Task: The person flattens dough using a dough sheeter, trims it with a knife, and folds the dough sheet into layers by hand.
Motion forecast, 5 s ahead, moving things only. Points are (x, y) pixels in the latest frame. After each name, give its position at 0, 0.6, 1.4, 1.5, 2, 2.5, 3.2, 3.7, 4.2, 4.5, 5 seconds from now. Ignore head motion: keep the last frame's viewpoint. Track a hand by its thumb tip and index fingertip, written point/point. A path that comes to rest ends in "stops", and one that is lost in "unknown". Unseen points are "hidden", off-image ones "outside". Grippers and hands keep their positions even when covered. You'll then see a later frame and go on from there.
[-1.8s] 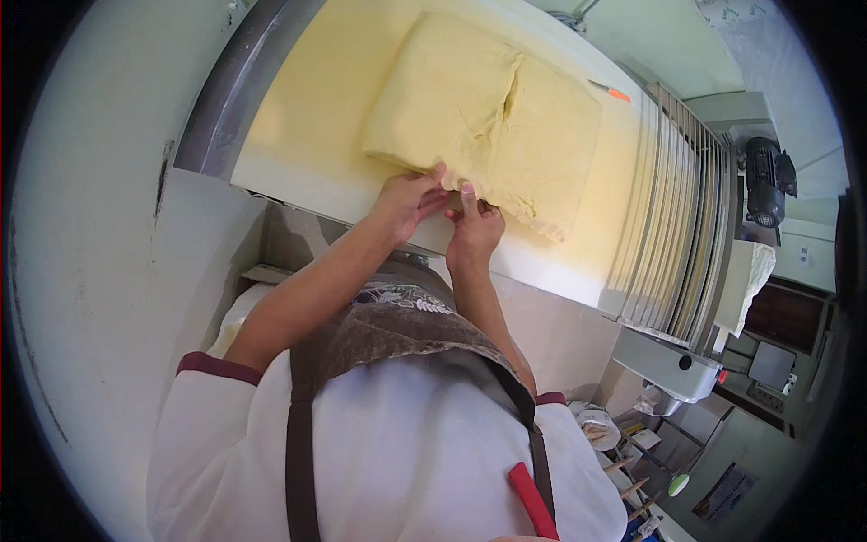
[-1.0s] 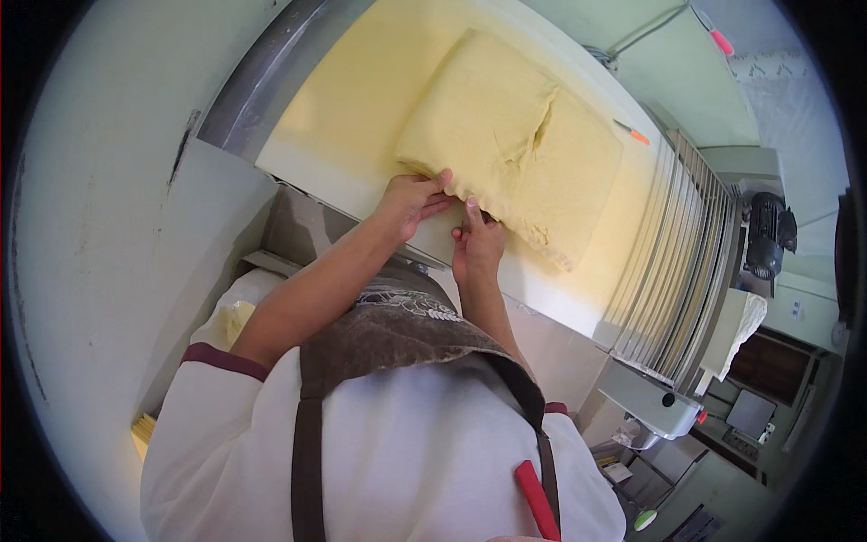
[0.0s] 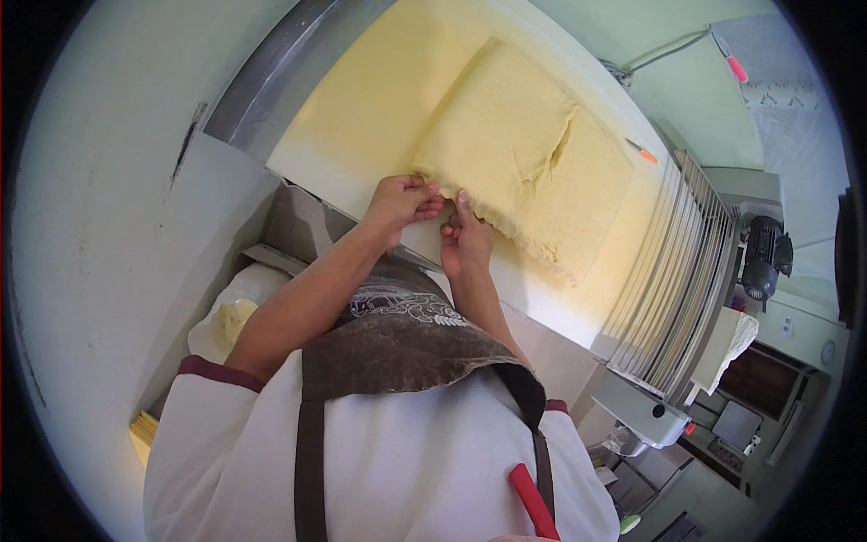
folded yellow dough slab: (528, 157) (526, 159) (526, 168) (524, 165) (528, 164) (522, 170) (511, 174) (519, 180) (508, 185) (493, 181) (521, 182)
small orange-handled knife: (642, 152) (642, 152) (642, 152) (642, 152) (642, 152) (642, 152) (642, 152) (642, 152) (636, 155) (638, 180) (619, 197)
left hand: (440, 176)/(436, 186) (421, 170)/(415, 187) (510, 226)/(528, 181) (505, 211)/(520, 168) (527, 165)/(539, 137) (539, 133)/(557, 120) (559, 94)/(560, 94) (566, 110)/(564, 116) (561, 113)/(554, 111) (560, 110)/(552, 112) (601, 191)/(615, 165)
right hand: (462, 196)/(465, 196) (475, 209)/(467, 209) (518, 215)/(532, 215) (526, 206)/(537, 206) (546, 168)/(552, 169) (552, 157)/(556, 157) (561, 132)/(566, 137) (575, 126)/(577, 131) (640, 169)/(643, 155) (634, 187)/(633, 187) (613, 201)/(616, 192)

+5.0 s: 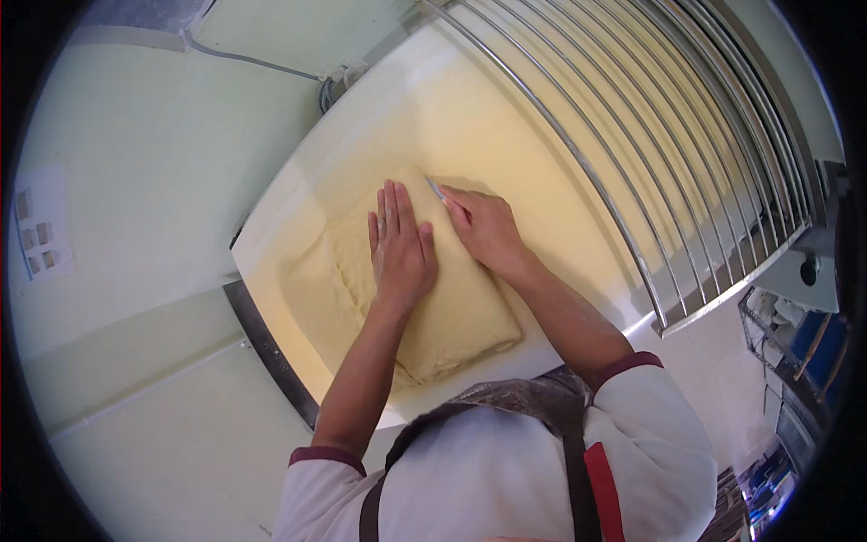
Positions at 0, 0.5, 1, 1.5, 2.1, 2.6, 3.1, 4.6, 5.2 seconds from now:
folded yellow dough slab: (413, 291) (402, 278) stops
small orange-handled knife: (444, 198) (547, 386) (306, 343) (298, 280) (379, 399) (578, 364) hidden hidden hidden
left hand: (429, 227)/(400, 190) (404, 229)/(387, 202) (292, 325)/(301, 328) (301, 280)/(302, 266) (387, 401)/(378, 388) (478, 381)/(460, 354) (306, 336)/(310, 333) (362, 360)/(345, 351) (402, 365)/(363, 343)
right hand: (451, 204)/(444, 186) (550, 387)/(546, 372) (406, 369)/(399, 334) (420, 359)/(416, 329) (454, 391)/(438, 372) (595, 358)/(597, 366) (678, 224)/(686, 218) (588, 310)/(619, 281) (495, 358)/(486, 337)

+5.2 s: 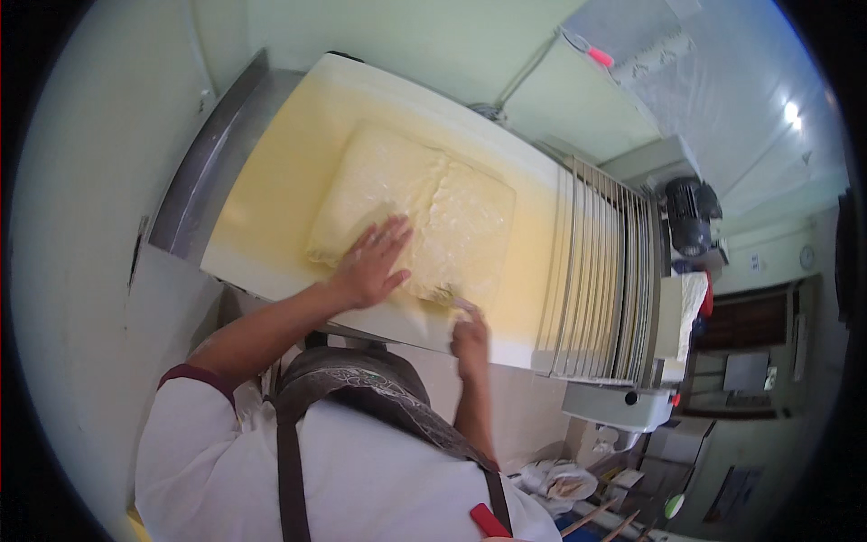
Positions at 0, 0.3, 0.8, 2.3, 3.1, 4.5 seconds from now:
folded yellow dough slab: (413, 217) (413, 217) (413, 230) (459, 242) (475, 240) (472, 238)
left hand: (396, 264)/(396, 220) (379, 157)/(368, 125) (351, 178)/(338, 138) (424, 129)/(419, 127) (448, 156)/(445, 149) (459, 167)/(450, 129)
right hand: (461, 316)/(459, 300) (654, 399)/(649, 393) (535, 244)/(536, 241) (540, 216)/(546, 216) (460, 154)/(485, 130) (521, 176)/(541, 161)

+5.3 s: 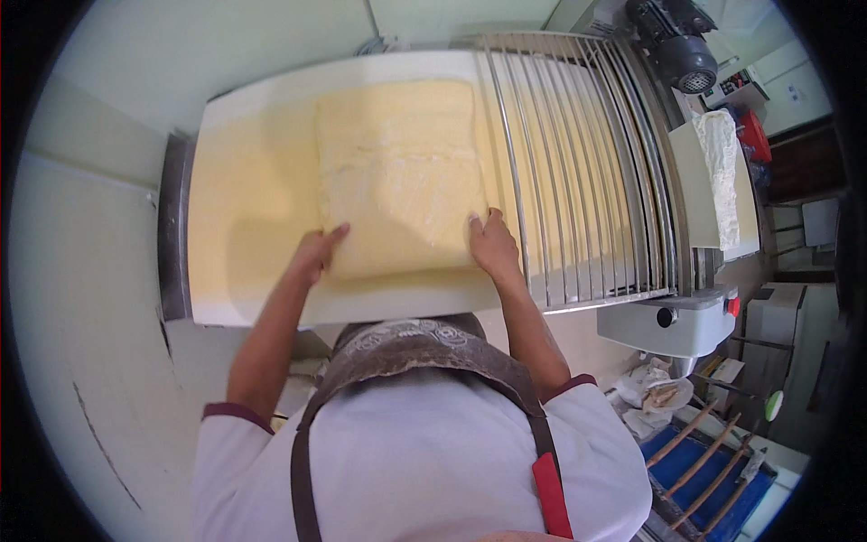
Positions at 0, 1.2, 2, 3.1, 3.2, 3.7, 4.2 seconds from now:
folded yellow dough slab: (401, 179) (365, 172) (390, 137) (417, 159) (420, 158) (394, 175) (376, 169)
left hand: (347, 232)/(343, 237) (356, 263)/(353, 241) (388, 176)/(377, 138) (478, 158)/(474, 121) (476, 176)/(471, 136) (482, 214)/(474, 179) (424, 184)/(406, 147)
right hand: (473, 222)/(496, 214) (350, 218)/(366, 175) (330, 161)/(344, 124) (428, 131)/(443, 102) (425, 161)/(433, 125) (425, 187)/(439, 142) (364, 177)/(379, 131)

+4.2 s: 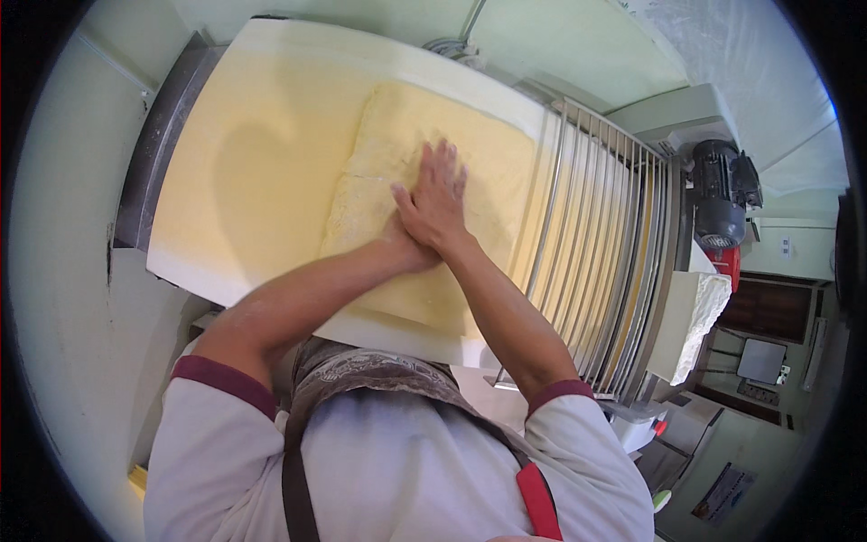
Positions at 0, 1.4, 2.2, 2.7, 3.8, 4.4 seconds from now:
folded yellow dough slab: (427, 203) (532, 290) (706, 428) stops
left hand: (455, 225)/(455, 180) (480, 260)/(482, 225) (578, 442)/(572, 434) (583, 446)/(581, 439) (598, 437)/(595, 431) (603, 438)/(597, 432)
right hand: (398, 189)/(434, 146) (670, 395)/(656, 389) (658, 368)/(647, 368) (654, 409)/(658, 400) (584, 422)/(583, 397) (591, 412)/(595, 388)

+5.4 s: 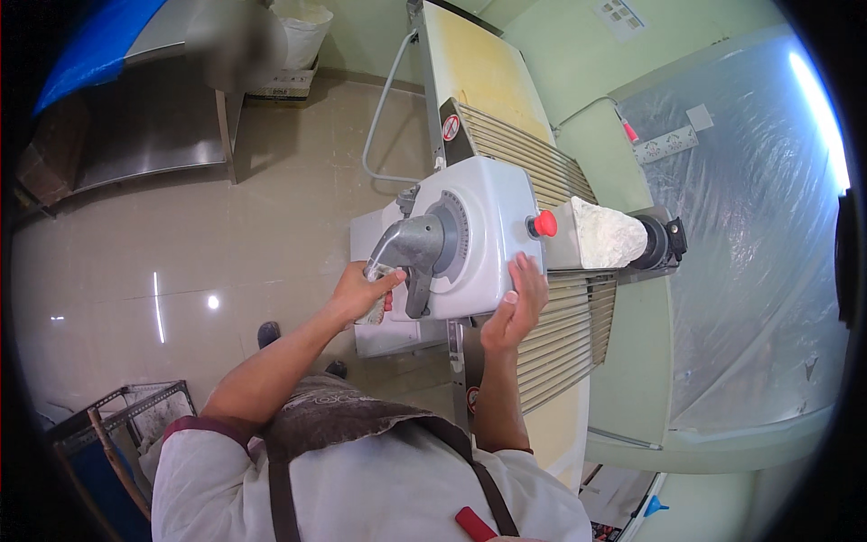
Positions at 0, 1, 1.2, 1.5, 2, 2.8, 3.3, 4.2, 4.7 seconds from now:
folded yellow dough slab: (632, 358) (632, 358) (632, 358) hidden hidden (567, 373) (556, 342) (525, 197) (491, 98)
metal dough sheeter adjustment lever: (385, 256) (394, 263) (387, 265) (400, 255) (386, 251) (368, 244) (350, 235) (392, 247) (384, 247)
left hand: (403, 275)/(392, 288) (377, 263)/(369, 276) (370, 262)/(363, 277) (393, 281)/(387, 292) (398, 287)/(385, 292) (359, 251)/(349, 253) (341, 231)/(334, 237) (381, 268)/(373, 272) (391, 271)/(380, 265)
right hand: (515, 291)/(523, 262) (458, 166)/(460, 154) (456, 164)/(451, 158) (461, 151)/(469, 156) (466, 147)/(477, 165) (529, 413)/(542, 410) (499, 386)/(530, 374) (520, 309)/(515, 300) (535, 316)/(530, 301)

